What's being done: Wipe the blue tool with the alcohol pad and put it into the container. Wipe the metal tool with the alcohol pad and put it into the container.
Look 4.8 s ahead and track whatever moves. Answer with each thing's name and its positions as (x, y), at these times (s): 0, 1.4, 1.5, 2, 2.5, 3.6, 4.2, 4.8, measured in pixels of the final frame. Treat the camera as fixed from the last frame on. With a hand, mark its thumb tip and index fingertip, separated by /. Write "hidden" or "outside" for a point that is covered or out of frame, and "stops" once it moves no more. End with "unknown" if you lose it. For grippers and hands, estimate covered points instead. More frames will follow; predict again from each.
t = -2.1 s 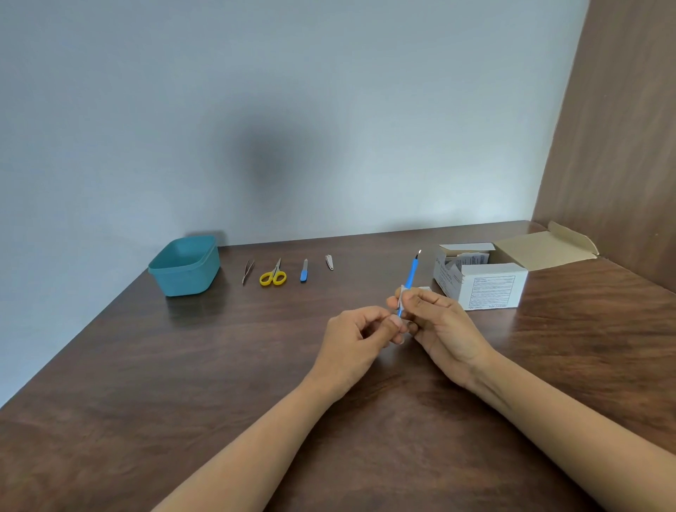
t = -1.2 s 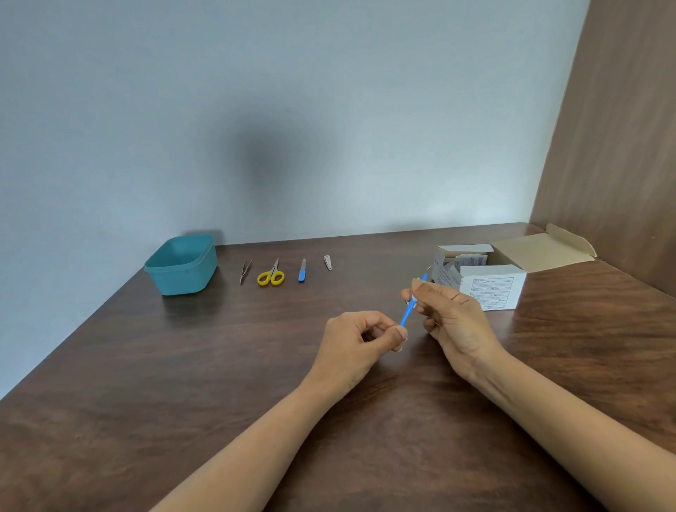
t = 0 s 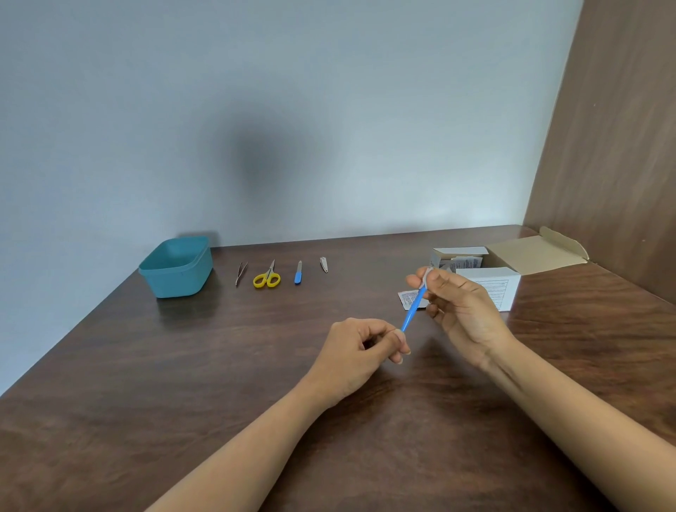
long blue cuticle tool: (415, 304) (418, 302) (418, 301) (297, 263) (173, 246) hidden hidden hidden
small white alcohol pad: (427, 278) (431, 271) (439, 268) (377, 300) (276, 286) (280, 282) (343, 250) (354, 248)
metal nail clipper: (324, 264) (324, 264) (324, 264) (324, 264) (324, 264) (324, 264) (324, 264) (307, 267)
left hand: (401, 329)/(410, 348) (402, 331)/(412, 349) (401, 333)/(409, 350) (292, 290)/(303, 303) (165, 260)/(168, 278) (188, 252)/(174, 251) (299, 251)/(293, 259) (312, 254)/(315, 257)
right hand: (425, 273)/(418, 274) (434, 266)/(422, 270) (444, 259)/(435, 265) (379, 293)/(372, 297) (275, 279)/(272, 288) (279, 272)/(277, 280) (342, 248)/(343, 244) (355, 245)/(354, 243)

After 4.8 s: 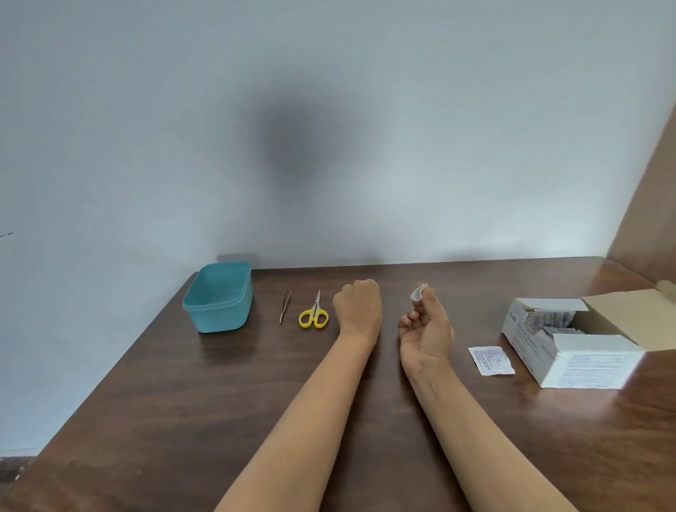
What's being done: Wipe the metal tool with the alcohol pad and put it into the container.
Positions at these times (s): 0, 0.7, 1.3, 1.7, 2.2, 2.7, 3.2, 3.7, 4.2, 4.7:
small white alcohol pad: (418, 292) (401, 293) (372, 339) (363, 352) (385, 338) (385, 333) (382, 340) (391, 332) (375, 348) (375, 341)
metal nail clipper: (361, 311) (337, 326) (348, 353) (347, 346) (365, 344) (368, 347) (375, 355) (383, 353) (374, 346) (376, 351)
left hand: (364, 291)/(367, 293) (348, 338)/(339, 321) (360, 356)/(350, 343) (356, 347)/(346, 335) (373, 358)/(365, 344) (376, 358)/(375, 353) (382, 370)/(381, 366) (382, 369)/(384, 362) (377, 363)/(375, 357) (380, 368)/(380, 362)
right hand: (419, 289)/(419, 287) (399, 291)/(400, 290) (376, 336)/(372, 334) (367, 347)/(361, 349) (387, 331)/(385, 354) (384, 334)/(381, 328) (380, 333)/(378, 337) (393, 326)/(393, 345) (374, 346)/(375, 344) (375, 341)/(371, 343)

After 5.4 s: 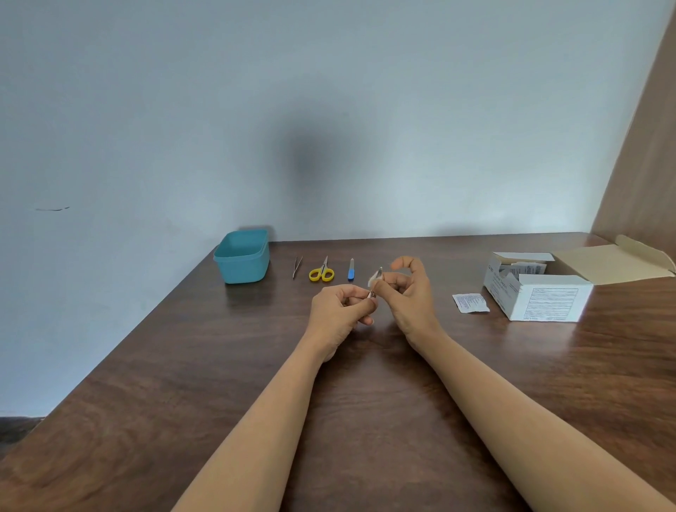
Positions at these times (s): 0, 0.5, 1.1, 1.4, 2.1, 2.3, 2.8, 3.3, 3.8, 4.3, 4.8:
right hand: (375, 283)/(390, 268) (371, 287)/(403, 276) (373, 282)/(405, 272) (376, 276)/(404, 275) (379, 274)/(411, 272) (382, 273)/(407, 272) (372, 276)/(406, 269) (367, 285)/(377, 276) (368, 284)/(373, 275) (372, 282)/(400, 271) (370, 280)/(395, 271)

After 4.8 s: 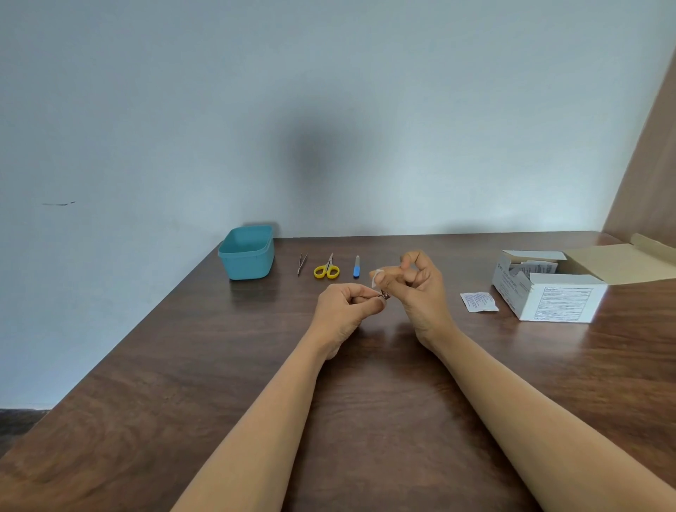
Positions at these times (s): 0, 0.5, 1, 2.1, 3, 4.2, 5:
small white alcohol pad: (375, 277) (395, 263) (382, 273) (377, 271) (377, 277) (380, 274) (376, 269)
metal nail clipper: (382, 293) (380, 285) (375, 278) (367, 272) (368, 275) (370, 277) (374, 280)
left hand: (384, 302)/(383, 297) (383, 292)/(382, 290) (376, 286)/(374, 283) (370, 281)/(369, 279) (371, 285)/(371, 284) (373, 288)/(371, 285) (379, 295)/(373, 288)
right hand: (377, 277)/(403, 268) (396, 264)/(417, 265) (386, 274)/(384, 266) (373, 284)/(374, 265) (372, 283)/(372, 268) (374, 279)/(372, 274) (381, 276)/(372, 267)

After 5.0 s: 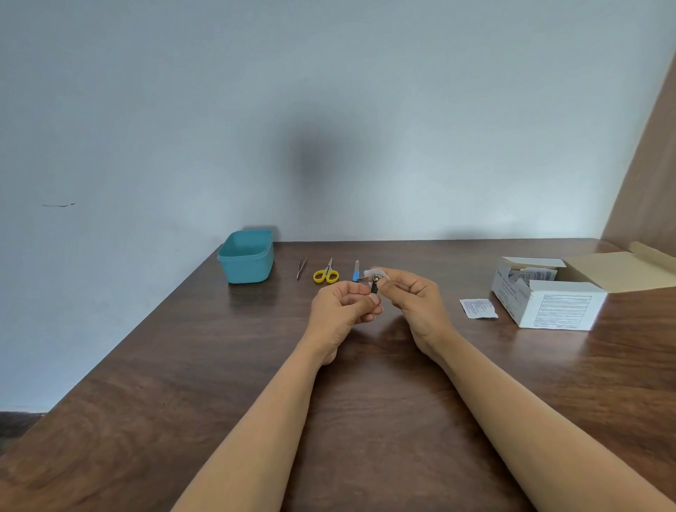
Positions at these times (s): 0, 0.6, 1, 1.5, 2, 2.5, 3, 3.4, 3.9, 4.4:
left hand: (378, 300)/(373, 294) (379, 297)/(372, 297) (380, 300)/(373, 299) (381, 302)/(374, 302) (381, 303)/(376, 301) (381, 300)/(363, 290) (379, 297)/(361, 287) stops
right hand: (380, 282)/(372, 273) (373, 286)/(369, 280) (374, 287)/(371, 277) (375, 291)/(372, 274) (376, 288)/(372, 272) (377, 287)/(374, 273) (374, 287)/(373, 284) (373, 290)/(367, 274) (374, 289)/(370, 274) (373, 286)/(367, 290)

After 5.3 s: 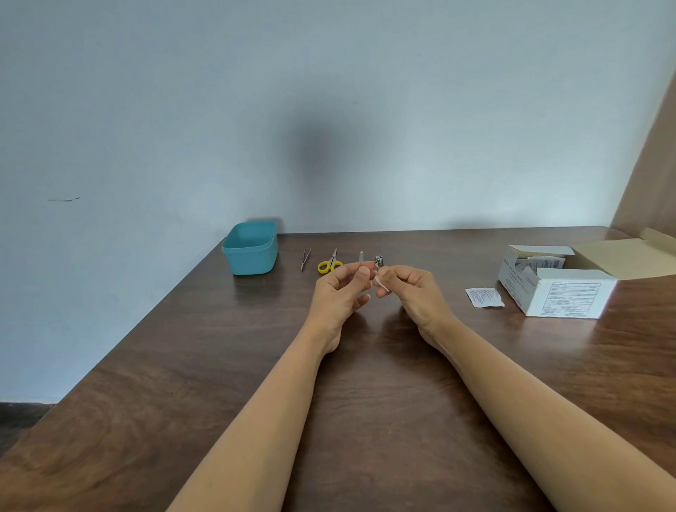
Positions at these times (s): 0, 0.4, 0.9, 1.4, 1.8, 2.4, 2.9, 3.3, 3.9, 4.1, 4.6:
metal nail clipper: (377, 268) (371, 271) (371, 272) (374, 276) (371, 276) (380, 278) (379, 279) (383, 280) (383, 282) (382, 282) (375, 282)
left hand: (369, 268)/(375, 265) (370, 269)/(371, 265) (365, 268)/(367, 264) (368, 270)/(370, 267) (365, 267)/(366, 267) (378, 274)/(379, 269) (376, 275)/(378, 269) (381, 278)/(383, 273) (381, 283)/(383, 276) (381, 281)/(383, 275) (371, 273)/(375, 267)
right hand: (376, 269)/(375, 285) (375, 268)/(376, 296) (377, 268)/(370, 286) (374, 271)/(389, 262) (390, 279)/(382, 260) (378, 281)/(387, 271) (379, 283)/(390, 271) (381, 280)/(393, 273) (382, 284)/(398, 275) (385, 285)/(397, 278) (377, 292)/(393, 279)

